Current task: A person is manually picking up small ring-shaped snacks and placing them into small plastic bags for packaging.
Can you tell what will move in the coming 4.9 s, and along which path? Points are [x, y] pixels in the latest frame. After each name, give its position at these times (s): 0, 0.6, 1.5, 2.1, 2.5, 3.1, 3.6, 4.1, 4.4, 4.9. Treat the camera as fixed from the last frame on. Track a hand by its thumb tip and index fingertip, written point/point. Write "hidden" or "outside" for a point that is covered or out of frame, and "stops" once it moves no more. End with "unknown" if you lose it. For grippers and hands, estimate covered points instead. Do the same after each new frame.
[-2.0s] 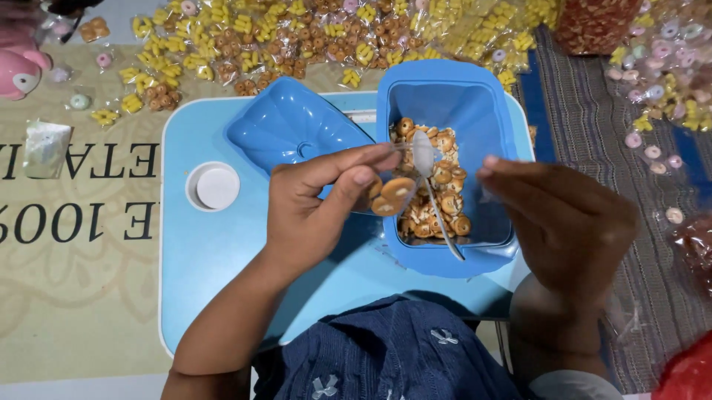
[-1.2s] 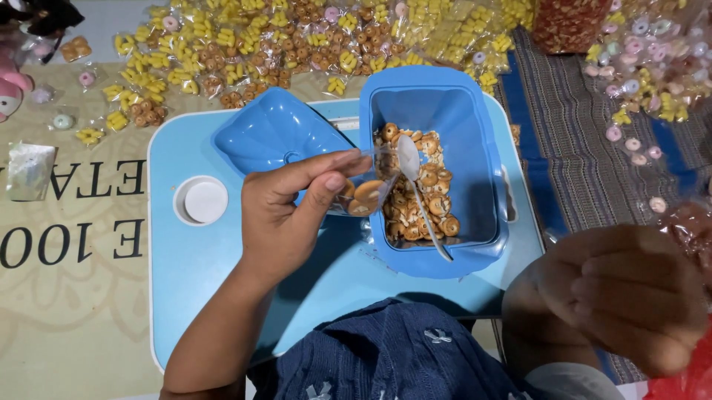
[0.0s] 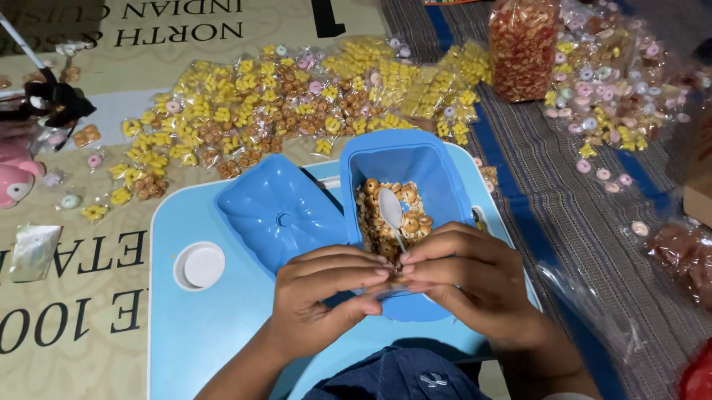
small clear bag of four ring snacks: [392, 284] [397, 287] [400, 280] [387, 266] [385, 264] [379, 262] [374, 269] [378, 286] [302, 213] [280, 206]
left hand: [382, 304]/[386, 278] [368, 289]/[377, 284] [357, 289]/[375, 290] [341, 270]/[358, 273] [344, 272]/[356, 277] [342, 269]/[354, 273] [358, 290]/[364, 254] [378, 286]/[382, 274] [296, 239]/[298, 211] [335, 315]/[309, 324]
right hand: [412, 278]/[405, 274] [430, 283]/[418, 284] [451, 284]/[425, 291] [420, 273]/[407, 280] [414, 279]/[408, 282] [404, 277]/[398, 275] [401, 288]/[390, 277] [405, 287]/[393, 279] [431, 262]/[432, 251] [459, 253]/[454, 253]

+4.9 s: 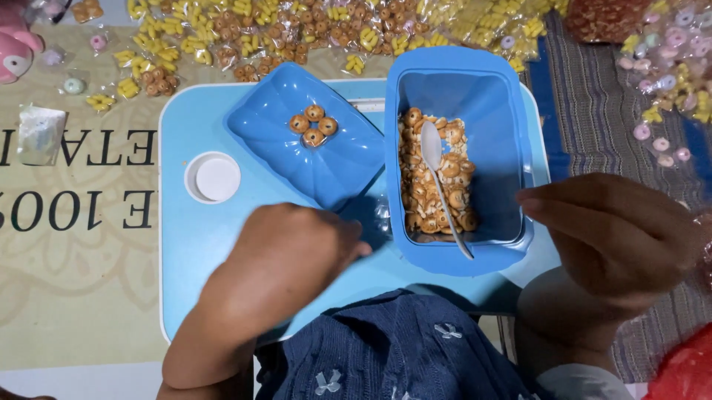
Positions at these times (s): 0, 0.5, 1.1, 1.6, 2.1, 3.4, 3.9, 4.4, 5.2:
small empty clear plastic bag: [382, 214] [382, 214] [380, 210] [381, 212] [461, 233] [470, 177] [480, 188] [472, 197] [474, 200]
left hand: [363, 248]/[334, 253] [397, 277]/[426, 259] [369, 232]/[373, 238] [374, 237]/[388, 237] [425, 241]/[413, 242] [476, 189]/[452, 182] [471, 190]/[472, 196] [468, 190]/[459, 192] [470, 204]/[468, 207]
right hand: [535, 202]/[529, 202] [555, 215]/[555, 208] [551, 214]/[553, 211] [555, 227]/[543, 216] [496, 329]/[474, 217] [487, 191]/[493, 144] [480, 196]/[482, 166] [470, 205]/[479, 197] [471, 227]/[462, 224]

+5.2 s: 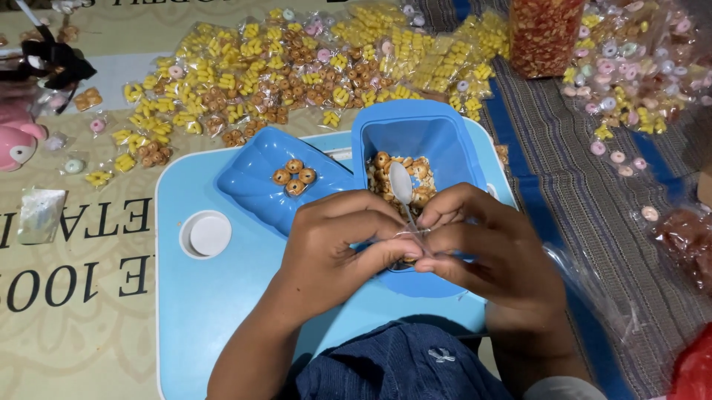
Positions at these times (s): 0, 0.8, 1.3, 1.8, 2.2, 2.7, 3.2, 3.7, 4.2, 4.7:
small empty clear plastic bag: [409, 240] [424, 206] [434, 222] [416, 213] [391, 205] [384, 195] stops
left hand: [417, 242]/[418, 245] [431, 247]/[421, 214] [415, 240]/[416, 228] [453, 243]/[448, 238] [383, 212]/[370, 224] [377, 211]/[365, 211] [377, 214]/[365, 210] [374, 213]/[357, 213] [383, 220]/[370, 218] [378, 210]/[368, 208]
right hand: [426, 262]/[420, 259] [422, 234]/[419, 233] [421, 240]/[437, 242] [427, 230]/[421, 225] [480, 230]/[441, 185] [520, 175]/[583, 84] [540, 123]/[610, 61] [595, 135]/[619, 114] [670, 112]/[624, 74] [508, 115]/[512, 101]

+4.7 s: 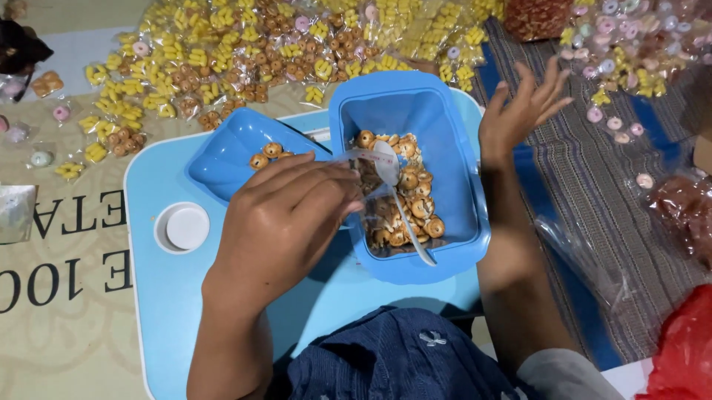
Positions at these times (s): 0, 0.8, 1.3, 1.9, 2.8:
small empty clear plastic bag: [369, 187] [350, 170] [318, 146] [294, 151] [283, 180]
white plastic spoon: [400, 206] [400, 206] [400, 206] [400, 206] [402, 225]
left hand: [360, 202]/[349, 200] [347, 195]/[331, 198] [314, 171]/[308, 172] [289, 168]/[284, 175] [276, 194]/[261, 204]
right hand: [503, 86]/[507, 70] [467, 90]/[457, 89] [511, 166]/[494, 158] [457, 257]/[438, 251] [416, 244]/[414, 250]

